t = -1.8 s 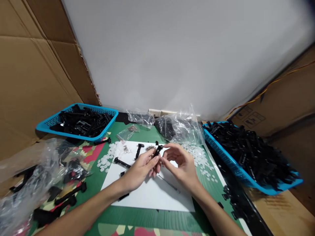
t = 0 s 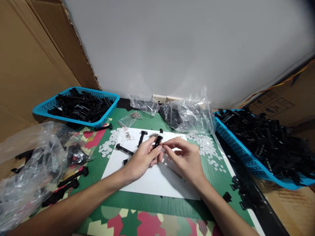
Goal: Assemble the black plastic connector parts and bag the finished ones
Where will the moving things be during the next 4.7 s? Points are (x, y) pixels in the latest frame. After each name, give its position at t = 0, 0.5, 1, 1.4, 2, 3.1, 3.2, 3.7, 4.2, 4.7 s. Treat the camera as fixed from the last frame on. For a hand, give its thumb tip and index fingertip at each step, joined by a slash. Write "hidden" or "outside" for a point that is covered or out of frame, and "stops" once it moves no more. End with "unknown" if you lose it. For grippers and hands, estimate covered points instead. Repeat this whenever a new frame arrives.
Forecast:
black plastic connector part: (157, 142) (158, 142) (155, 137) (154, 133) (155, 133) (160, 137) (161, 138) (161, 136) (150, 130) (153, 132)
left hand: (165, 145)/(161, 149) (161, 141)/(164, 148) (156, 133)/(158, 134) (155, 132)/(156, 132) (149, 127)/(155, 130) (155, 138)/(161, 133) (156, 140)/(161, 133) (154, 138)/(157, 130) (147, 133)/(148, 127) (150, 135)/(152, 128)
right hand: (166, 146)/(162, 146) (170, 144)/(167, 145) (166, 149)/(167, 148) (168, 148)/(167, 143) (161, 158)/(160, 161) (172, 152)/(168, 150) (174, 151)/(170, 147) (174, 148)/(170, 146) (168, 144)/(167, 146) (168, 140)/(166, 143)

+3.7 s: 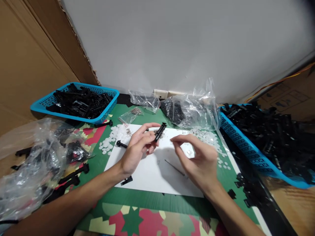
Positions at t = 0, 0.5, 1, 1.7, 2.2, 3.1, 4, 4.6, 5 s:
black plastic connector part: (160, 132) (148, 126) (151, 128) (156, 130) (155, 138) (155, 140) (154, 140) (164, 138) (165, 139)
left hand: (153, 134)/(157, 126) (145, 129)/(147, 123) (148, 132)/(151, 124) (154, 133)/(157, 125) (165, 142)/(164, 143) (166, 146)/(164, 147) (166, 144)/(163, 147) (167, 145)/(173, 140) (166, 145)/(174, 140)
right hand: (174, 145)/(170, 143) (168, 141)/(166, 143) (168, 137)/(166, 139) (168, 139)/(167, 142) (169, 143)/(172, 135) (173, 149)/(166, 150) (171, 152)/(163, 152) (178, 150)/(173, 150) (175, 151)/(170, 149)

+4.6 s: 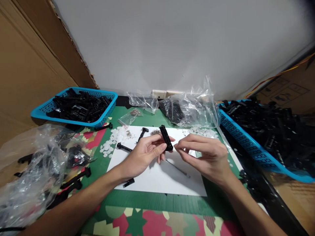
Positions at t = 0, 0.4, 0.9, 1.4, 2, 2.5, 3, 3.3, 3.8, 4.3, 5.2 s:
black plastic connector part: (166, 138) (167, 139) (168, 140) (166, 141) (166, 138) (162, 136) (160, 136) (160, 137) (160, 138) (161, 139) (162, 142)
thin metal pick tool: (178, 168) (178, 168) (178, 168) (178, 168) (178, 168) (178, 168) (184, 153) (189, 142) (178, 140) (173, 143) (172, 145)
left hand: (170, 145)/(175, 140) (168, 146)/(177, 139) (168, 147)/(176, 141) (166, 145)/(172, 139) (167, 144)/(167, 134) (164, 141)/(162, 134) (165, 141)/(163, 139) (164, 142)/(165, 138) (164, 143)/(165, 140) (164, 144)/(165, 141) (163, 148)/(162, 147)
right hand: (181, 150)/(176, 150) (178, 151)/(173, 149) (176, 154)/(171, 152) (175, 152)/(168, 151) (175, 144)/(171, 148) (176, 147)/(179, 155) (188, 167)/(187, 171) (185, 146)/(187, 147) (177, 143)/(177, 141) (172, 145)/(171, 146) (170, 146)/(175, 152)

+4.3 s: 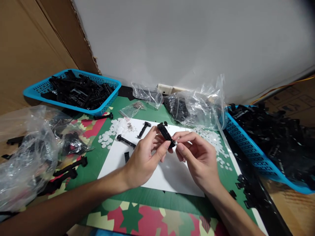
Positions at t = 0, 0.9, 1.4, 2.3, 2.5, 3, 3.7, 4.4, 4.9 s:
black plastic connector part: (166, 135) (166, 138) (167, 138) (172, 143) (174, 145) (175, 146) (171, 141) stops
thin metal pick tool: (179, 141) (178, 143) (179, 144) (209, 138) (210, 145) (197, 147) (199, 156) (203, 158) (201, 149)
left hand: (170, 141)/(170, 137) (167, 145)/(166, 144) (169, 145)/(167, 144) (174, 145)/(176, 146) (176, 148)/(176, 150) (177, 149)/(177, 151) (174, 144)/(172, 151) stops
right hand: (178, 143)/(178, 144) (177, 144)/(181, 151) (177, 145)/(183, 152) (202, 135)/(194, 138) (223, 130)/(198, 142) (193, 142)/(188, 149) (188, 155)/(186, 158) (195, 156)/(189, 159) (203, 144)/(193, 158)

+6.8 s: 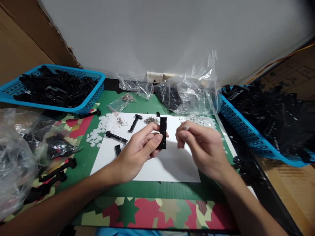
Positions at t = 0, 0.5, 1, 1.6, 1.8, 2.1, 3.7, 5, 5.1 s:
black plastic connector part: (162, 132) (154, 127) (154, 130) (153, 130) (152, 131) (154, 130) (162, 140) hidden hidden
thin metal pick tool: (183, 131) (171, 135) (168, 138) hidden hidden hidden (174, 127) hidden hidden
left hand: (164, 135)/(164, 139) (160, 134)/(160, 130) (159, 134)/(159, 133) (158, 135)/(158, 132) (154, 136)/(156, 133) (156, 135)/(157, 132) (162, 134)/(164, 140) (149, 118)/(155, 124) (146, 115)/(152, 120)
right hand: (179, 130)/(182, 145) (171, 139)/(167, 144) (171, 140)/(162, 140) (177, 145)/(158, 146) (176, 146)/(158, 140) (176, 148)/(157, 142) (169, 129)/(162, 127) outside/(304, 80) (286, 75)/(261, 92)

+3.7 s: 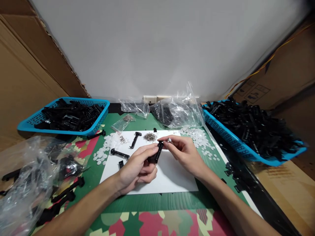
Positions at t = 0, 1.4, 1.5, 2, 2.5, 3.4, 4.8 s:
black plastic connector part: (120, 154) (120, 154) (120, 154) (120, 154) (118, 147) (140, 133) (144, 138)
left hand: (158, 147)/(160, 152) (147, 135)/(152, 139) (144, 132)/(149, 136) (130, 137)/(128, 140) (122, 145)/(123, 146) (142, 133)/(147, 130) (151, 144)/(154, 145)
right hand: (163, 142)/(158, 141) (259, 88)/(253, 99) (233, 99)/(226, 108) (154, 149)/(152, 151) (165, 133)/(164, 135) (164, 138)/(160, 137) (157, 143)/(156, 145)

